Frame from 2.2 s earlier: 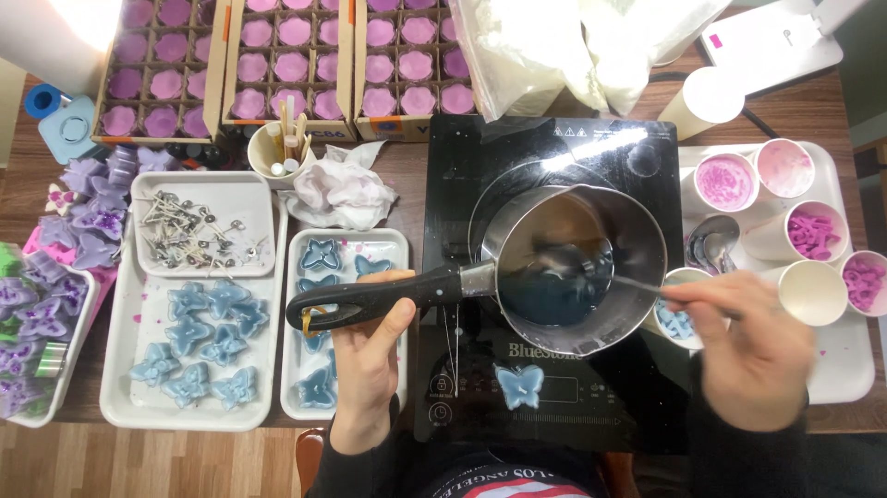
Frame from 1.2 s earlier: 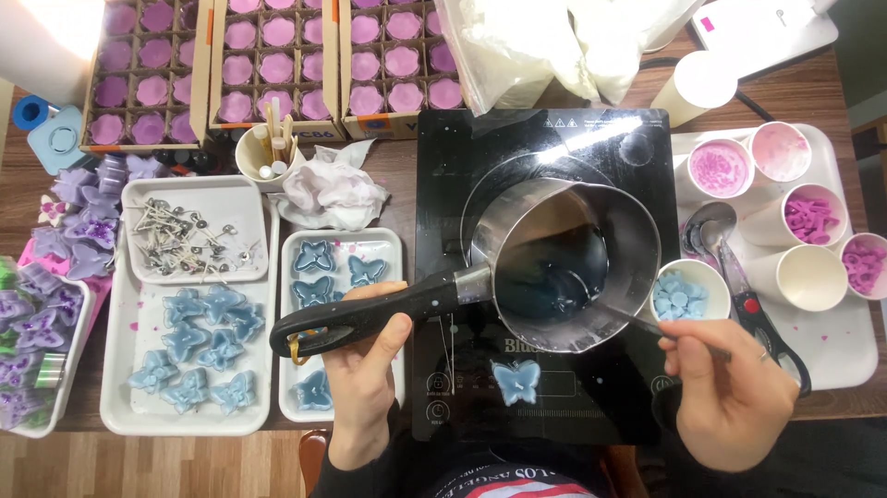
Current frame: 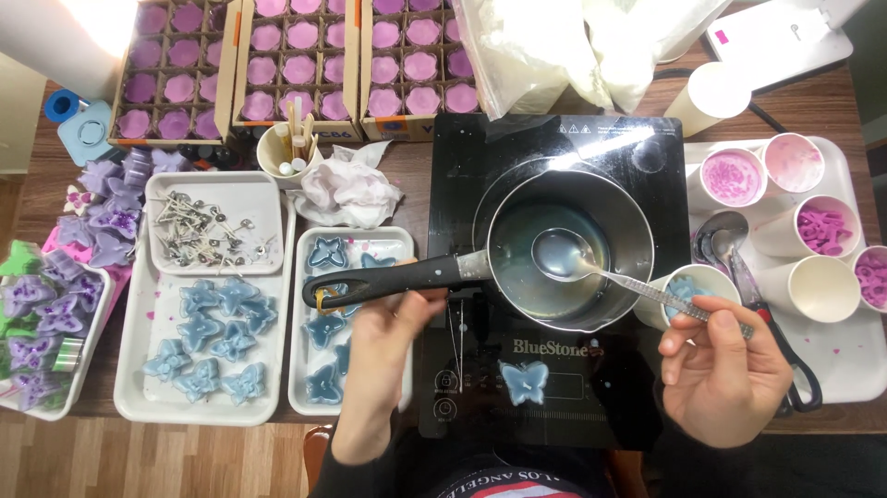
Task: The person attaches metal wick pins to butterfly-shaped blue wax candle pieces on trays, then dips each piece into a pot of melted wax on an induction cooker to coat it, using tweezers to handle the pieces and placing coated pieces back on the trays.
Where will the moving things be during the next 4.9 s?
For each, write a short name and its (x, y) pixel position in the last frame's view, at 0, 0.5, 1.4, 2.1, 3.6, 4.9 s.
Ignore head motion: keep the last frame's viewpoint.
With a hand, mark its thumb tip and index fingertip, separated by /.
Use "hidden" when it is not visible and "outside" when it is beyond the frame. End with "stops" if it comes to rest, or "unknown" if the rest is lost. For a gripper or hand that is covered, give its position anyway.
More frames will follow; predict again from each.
metal spoon with patterned handle: (635, 285) (642, 284) (678, 276) (678, 289) (701, 297) (571, 255)
blue butterfly candle: (524, 382) (524, 382) (529, 318) (550, 287) (549, 283) (508, 362)
left hand: (427, 305)/(427, 280) (521, 409)/(512, 343) (523, 351)/(487, 269) (547, 315)/(510, 242) (546, 315)/(506, 251) (507, 393)/(475, 341)
right hand: (728, 318)/(702, 309) (744, 315)/(714, 308) (795, 306)/(765, 301) (799, 327)/(769, 323) (840, 364)/(805, 357) (645, 338)/(670, 327)

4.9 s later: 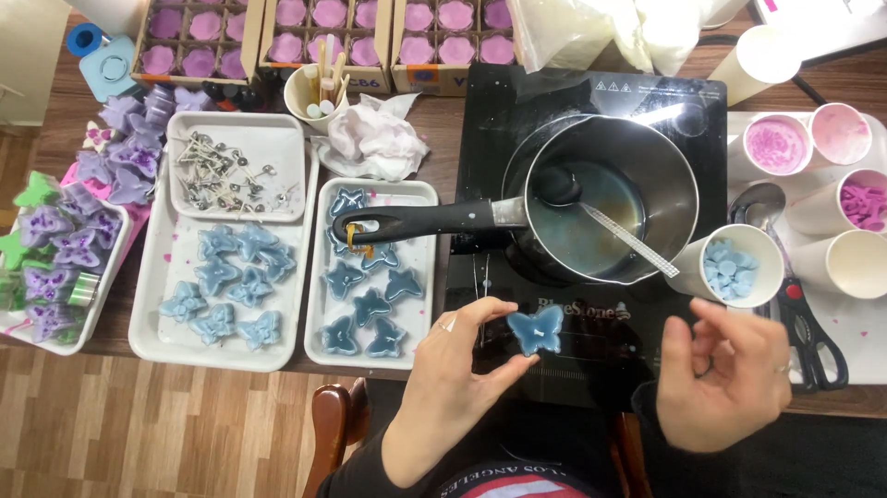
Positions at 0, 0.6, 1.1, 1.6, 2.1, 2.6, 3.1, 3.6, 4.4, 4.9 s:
metal tweezers: (482, 281) (482, 281) (482, 281) (482, 281) (500, 321) (672, 379) (729, 371) (781, 363) (636, 434) (636, 436)
paper cup of blue wax pieces: (735, 266) (735, 266) (735, 266) (735, 266) (735, 266) (735, 266) (735, 266) (733, 295) (540, 394) (535, 396)
left hand: (531, 361)/(504, 306) (526, 354)/(514, 311) (526, 353)/(512, 310) (489, 329)/(471, 308) (495, 346)/(477, 323) (638, 398)/(625, 370) (695, 358)/(704, 306) (686, 367)/(680, 284) (543, 406)/(514, 347) (540, 407)/(508, 351)
right hand: (675, 314)/(703, 303) (633, 348)/(647, 337) (625, 348)/(637, 340) (619, 354)/(629, 346) (607, 360)/(611, 352) (650, 379)/(639, 359) (714, 315)/(730, 294) (709, 334)/(723, 327) (619, 419)/(628, 388) (622, 414)/(635, 392)

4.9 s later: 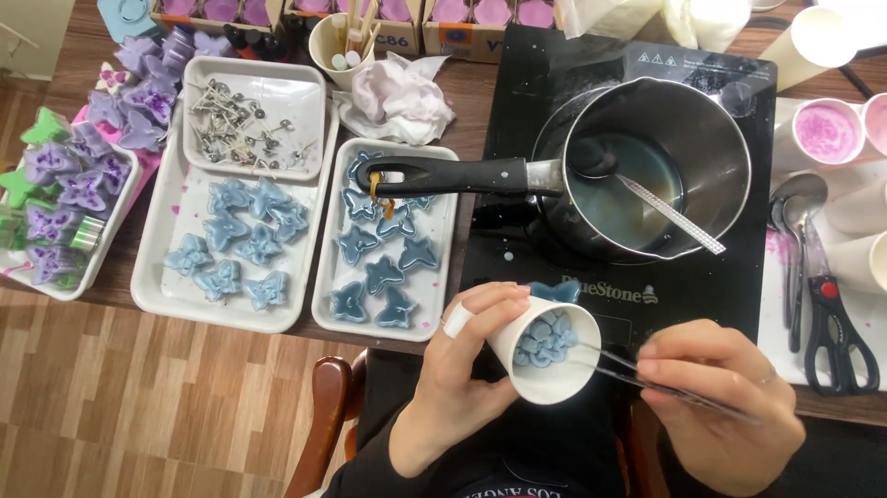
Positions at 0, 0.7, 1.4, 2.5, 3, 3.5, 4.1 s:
metal tweezers: (658, 385) (621, 405) (638, 378) (630, 403) (615, 398) (627, 403) (613, 355)
left hand: (551, 368)/(525, 303) (542, 364)/(522, 312) (536, 357)/(516, 312) (531, 357)/(509, 315) (531, 358)/(510, 315) (531, 356)/(511, 315) (512, 341)/(522, 326)
right hand: (637, 376)/(653, 354) (597, 393)/(615, 377) (602, 361)/(617, 349) (602, 389)/(619, 374) (592, 386)/(606, 379) (604, 394)/(624, 377) (596, 348)/(601, 333)

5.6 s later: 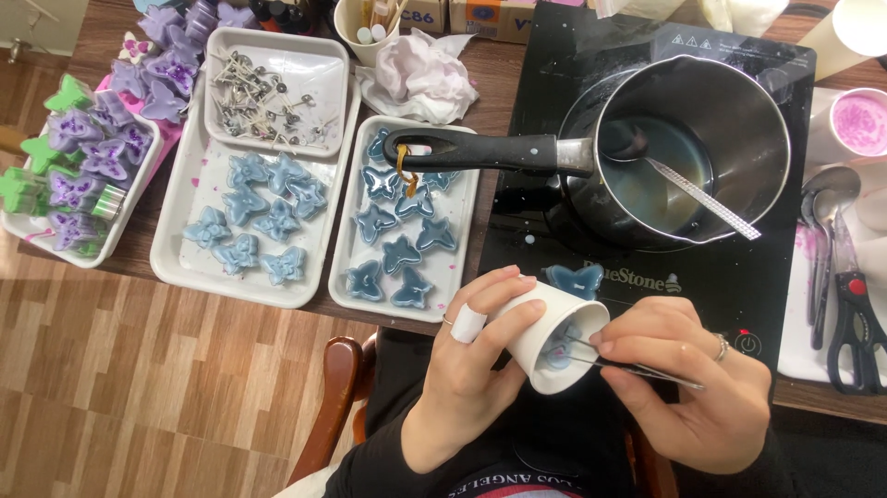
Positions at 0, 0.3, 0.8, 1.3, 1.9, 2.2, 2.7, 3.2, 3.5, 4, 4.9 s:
metal tweezers: (631, 365) (649, 371) (620, 392) (621, 376) (611, 363) (624, 360) (670, 322) (664, 320) (660, 310) (654, 309) (651, 311)
paper cup of blue wax pieces: (561, 340) (559, 346) (557, 341) (555, 337) (553, 331) (553, 330) (507, 308) (495, 306) (494, 308) stops
small round blue wax piece: hidden hidden hidden hidden hidden hidden (587, 307) (591, 303) (590, 287) stops
left hand: (536, 342)/(538, 301) (545, 352)/(536, 301) (540, 351)/(532, 297) (534, 347)/(529, 295) (527, 337)/(532, 294) (527, 338)/(527, 289) (518, 326)/(477, 271) (507, 324)/(459, 268) (506, 325)/(460, 269) stops
right hand: (598, 366)/(615, 341) (613, 367)/(632, 345) (582, 388)/(594, 369) (586, 372)/(602, 354) (578, 358)/(594, 339) (597, 353)/(612, 339) (665, 320)/(670, 309) (657, 319)/(662, 305) (648, 309)/(655, 295) (640, 308)/(648, 296) (635, 303)/(645, 296)

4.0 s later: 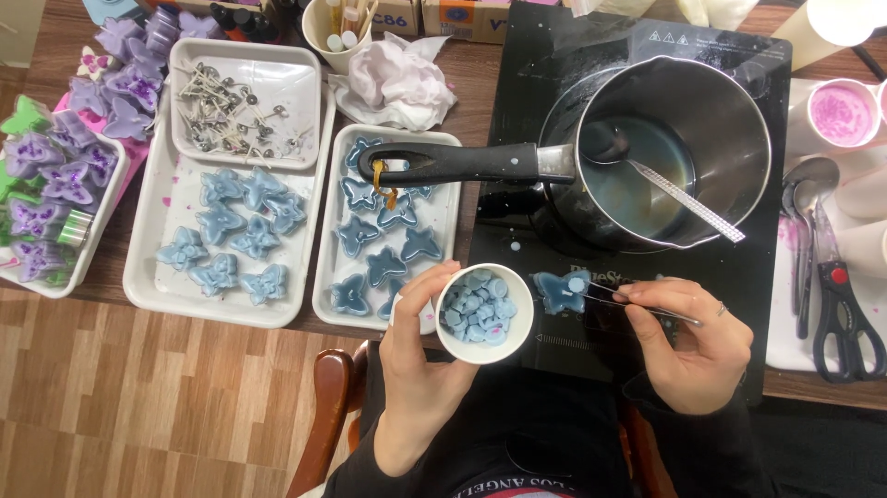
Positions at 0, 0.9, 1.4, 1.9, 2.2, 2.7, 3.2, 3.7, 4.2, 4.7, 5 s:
metal tweezers: (642, 304) (639, 307) (655, 360) (596, 356) (632, 350) (627, 330) (647, 306) (635, 289) (629, 286) stops
paper cup of blue wax pieces: (484, 314) (487, 317) (514, 324) (532, 340) (534, 340) (530, 336) (518, 327) (468, 304) (470, 307) stops
small round blue wax piece: hidden hidden hidden hidden hidden hidden (561, 316) (564, 301) stops
left hand: (494, 330)/(445, 277) (497, 332)/(450, 279) (521, 338)/(483, 286) (523, 342)/(503, 303) (524, 346)/(506, 303) (511, 336)/(511, 308) (505, 334)/(490, 293) (470, 315)/(435, 271) (474, 320)/(436, 272) stops
right hand: (628, 304)/(635, 292) (623, 300)/(632, 292) (641, 345)/(664, 340) (575, 349)/(599, 345) (596, 331)/(614, 321) (603, 318)/(622, 303) (656, 307)/(653, 298) (631, 290)/(629, 276) (622, 290)/(620, 277) stops

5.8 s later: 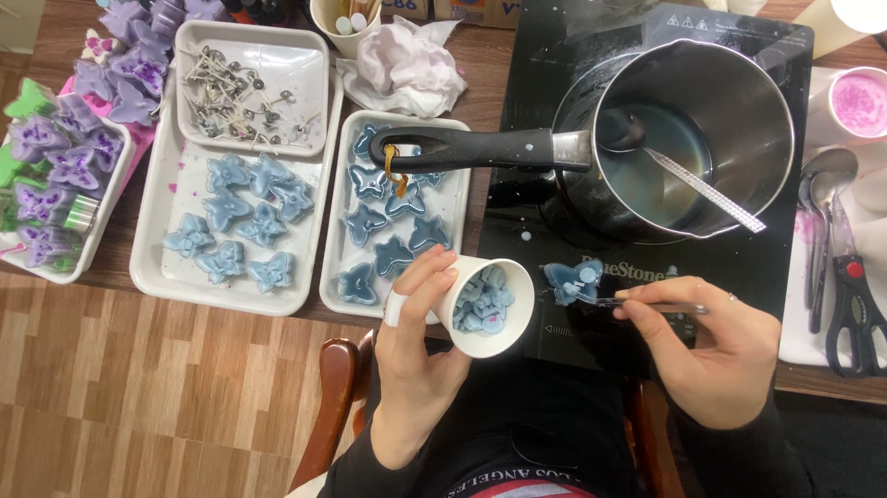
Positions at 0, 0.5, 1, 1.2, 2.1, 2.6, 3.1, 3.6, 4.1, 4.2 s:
metal tweezers: (644, 304) (640, 298) (638, 303) (638, 300) (649, 302) (693, 306) (677, 300) (669, 304) (671, 309) (674, 311)
paper cup of blue wax pieces: (486, 306) (486, 306) (488, 306) (488, 306) (487, 301) (506, 274) (517, 232) stops
left hand: (487, 315)/(451, 272) (487, 315)/(451, 269) (489, 315)/(453, 269) (489, 315)/(453, 269) (490, 315)/(451, 264) (517, 299)/(475, 239) (530, 268)/(471, 205) (574, 326)/(551, 277) (573, 313)/(556, 270) (573, 316)/(556, 272)
right hand: (633, 302)/(636, 287) (629, 294)/(631, 281) (625, 300)/(628, 287) (626, 295)/(628, 283) (642, 299)/(647, 284) (681, 305)/(695, 287) (667, 298)/(678, 281) (660, 304)/(669, 286) (661, 307)/(675, 290) (665, 310)/(681, 292)

